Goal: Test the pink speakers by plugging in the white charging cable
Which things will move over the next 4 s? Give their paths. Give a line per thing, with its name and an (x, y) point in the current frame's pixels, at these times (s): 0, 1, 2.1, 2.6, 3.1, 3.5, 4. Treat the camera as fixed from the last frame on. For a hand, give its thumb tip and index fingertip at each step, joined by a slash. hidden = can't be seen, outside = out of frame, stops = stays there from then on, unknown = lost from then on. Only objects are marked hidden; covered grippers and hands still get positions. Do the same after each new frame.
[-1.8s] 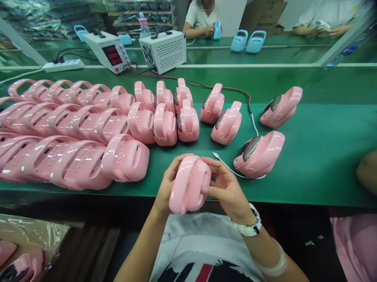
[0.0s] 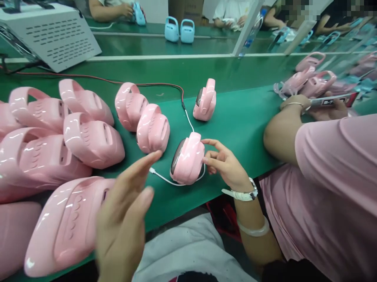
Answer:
left hand: (159, 169)/(158, 149) (188, 151)/(190, 138) (187, 153)/(189, 139) (183, 150)/(182, 138) (127, 121)/(125, 112) (142, 123)/(140, 119) (143, 122)/(140, 121)
right hand: (202, 159)/(201, 144) (200, 162)/(202, 145) (203, 159)/(203, 158) (210, 151)/(213, 155) (180, 130)/(184, 127) (158, 134)/(167, 131) (159, 132)/(168, 132)

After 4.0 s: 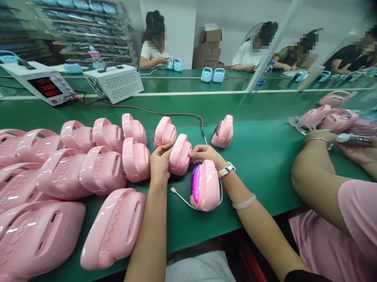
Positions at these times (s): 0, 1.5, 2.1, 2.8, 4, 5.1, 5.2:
pink speaker with handle: (180, 156) (177, 148) stops
left hand: (177, 147)/(172, 144) (184, 125)/(185, 117) (229, 129)/(222, 126) (223, 126)/(221, 128) (226, 126)/(220, 128) (222, 128)/(220, 128) (220, 128)/(219, 127)
right hand: (188, 156)/(193, 155) (230, 155)/(237, 155) (233, 128)/(232, 122) (232, 129)/(232, 123) (236, 128)/(237, 130) (234, 131)/(233, 130) (233, 131)/(233, 130)

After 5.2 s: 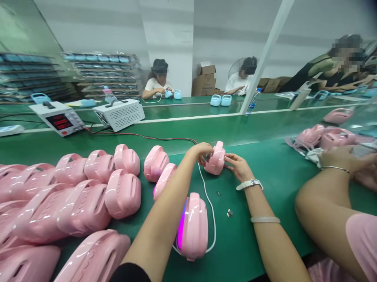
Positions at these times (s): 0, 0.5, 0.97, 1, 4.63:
right hand: (225, 158)/(226, 157) (224, 157)/(226, 156) (224, 156)/(227, 154) (224, 156)/(227, 154) (231, 153)/(233, 153)

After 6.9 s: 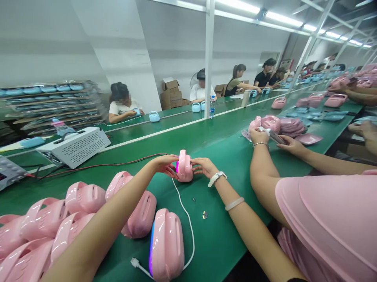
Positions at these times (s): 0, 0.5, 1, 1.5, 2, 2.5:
left hand: (185, 161)/(182, 161) (181, 160)/(180, 160) (182, 161)/(175, 159) stops
right hand: (190, 161)/(191, 162) (194, 161)/(195, 162) (197, 189)/(202, 188) (191, 182)/(196, 183) (197, 157)/(198, 157) (184, 158)/(185, 154)

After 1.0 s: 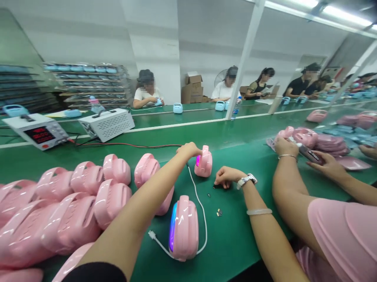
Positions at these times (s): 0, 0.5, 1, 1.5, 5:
right hand: (215, 184)/(220, 185) (215, 176)/(218, 178) (219, 154)/(220, 154) (206, 153)/(206, 149) (192, 220)/(180, 198)

